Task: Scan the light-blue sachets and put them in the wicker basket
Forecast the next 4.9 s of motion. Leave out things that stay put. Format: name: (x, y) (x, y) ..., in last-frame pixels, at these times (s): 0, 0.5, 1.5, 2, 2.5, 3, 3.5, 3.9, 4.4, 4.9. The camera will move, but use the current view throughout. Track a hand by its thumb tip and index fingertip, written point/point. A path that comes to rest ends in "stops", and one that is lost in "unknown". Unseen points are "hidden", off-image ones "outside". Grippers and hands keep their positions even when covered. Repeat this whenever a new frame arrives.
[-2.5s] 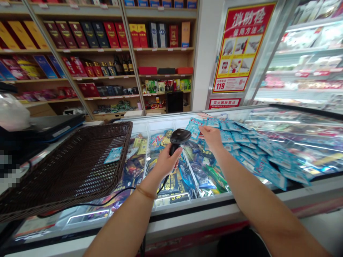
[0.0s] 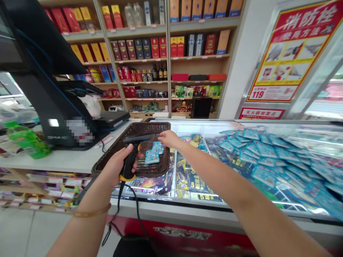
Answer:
black handheld barcode scanner: (135, 146) (204, 145) (205, 143) (209, 145) (210, 144) (210, 144) (212, 147) (208, 142) (147, 128) (142, 130)
light-blue sachet: hidden hidden (247, 128) (223, 139) (228, 142) (225, 138) (225, 137) (227, 136) (171, 131) (158, 144)
left hand: (135, 145)/(138, 150) (211, 147)/(204, 154) (211, 147)/(205, 152) (216, 152)/(209, 154) (216, 153)/(209, 155) (215, 152)/(208, 155) (217, 156)/(211, 157) (214, 150)/(207, 152) (156, 127)/(152, 133) (149, 129)/(147, 134)
right hand: (155, 140)/(157, 140) (258, 129)/(254, 127) (243, 130)/(249, 124) (227, 133)/(228, 137) (230, 136)/(233, 140) (228, 136)/(232, 140) (228, 134)/(232, 139) (229, 133)/(234, 137) (173, 128)/(176, 128) (168, 132)/(167, 130)

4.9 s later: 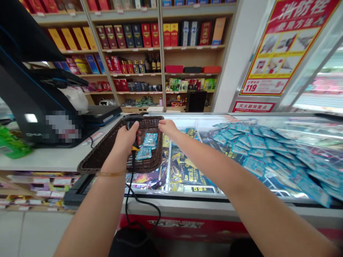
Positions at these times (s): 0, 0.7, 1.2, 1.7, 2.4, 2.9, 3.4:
black handheld barcode scanner: (132, 124) (198, 126) (189, 126) (187, 131) (194, 132) (205, 136) (207, 135)
light-blue sachet: hidden hidden (277, 114) (216, 128) (213, 131) (220, 128) (221, 127)
left hand: (139, 123)/(137, 128) (205, 128)/(200, 133) (197, 128)/(191, 133) (195, 131)/(189, 137) (201, 136)/(195, 140) (211, 145)/(204, 147) (213, 147)/(207, 146)
right hand: (161, 126)/(160, 124) (266, 126)/(267, 123) (271, 119)/(273, 122) (220, 127)/(214, 124) (214, 131)/(216, 133) (219, 128)/(220, 131) (221, 126)/(222, 130)

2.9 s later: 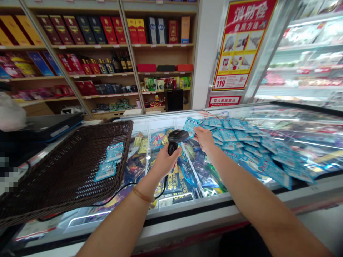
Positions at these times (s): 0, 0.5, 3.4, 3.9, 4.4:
black handheld barcode scanner: (176, 138) (178, 138) (177, 138) (183, 142) (183, 141)
light-blue sachet: (191, 127) (192, 126) (91, 170) stops

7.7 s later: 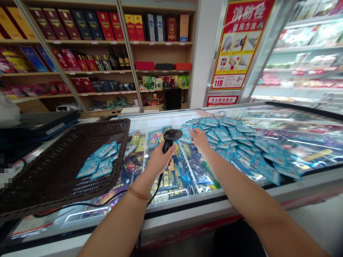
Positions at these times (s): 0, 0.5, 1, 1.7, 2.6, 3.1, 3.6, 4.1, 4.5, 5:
black handheld barcode scanner: (171, 137) (179, 139) (179, 140) (110, 132) (147, 131) (163, 137) (164, 138) (166, 139) (179, 143) (178, 142)
light-blue sachet: (187, 132) (192, 127) (191, 127) (153, 129) hidden hidden hidden hidden hidden hidden
left hand: (178, 145)/(172, 149) (183, 150)/(178, 153) (183, 150)/(178, 153) (117, 134)/(119, 146) (153, 133)/(151, 141) (168, 141)/(166, 146) (168, 143)/(168, 148) (171, 143)/(169, 150) (183, 155)/(178, 156) (182, 154)/(177, 157)
right hand: (189, 130)/(193, 134) (194, 124)/(195, 128) (194, 123)/(196, 128) (154, 123)/(156, 126) (194, 120)/(194, 119) unknown

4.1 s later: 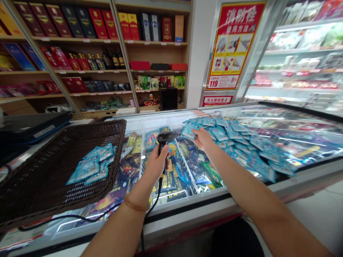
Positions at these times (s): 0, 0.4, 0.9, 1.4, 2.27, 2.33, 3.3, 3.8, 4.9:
black handheld barcode scanner: (164, 140) (177, 144) (176, 143) (177, 144) (47, 153) (51, 152) (161, 133) (164, 135) (176, 141)
left hand: (169, 145)/(167, 151) (182, 156)/(176, 157) (181, 155)/(175, 158) (182, 156)/(175, 159) (64, 150)/(67, 161) (69, 149)/(73, 161) (166, 140)/(163, 145) (170, 142)/(166, 147) (180, 155)/(175, 155)

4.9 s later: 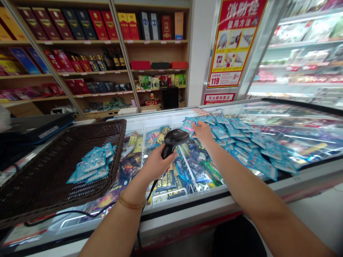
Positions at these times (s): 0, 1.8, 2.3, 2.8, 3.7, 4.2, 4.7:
black handheld barcode scanner: (174, 140) (160, 138) (161, 141) (163, 143) (171, 145) (173, 147) (165, 141)
light-blue sachet: hidden (218, 128) (201, 124) (187, 130) (185, 126) hidden hidden
left hand: (179, 154)/(174, 153) (165, 142)/(162, 148) (166, 149)/(163, 154) (168, 150)/(165, 155) (175, 160)/(170, 159) (175, 162)/(171, 162) (171, 153)/(165, 155)

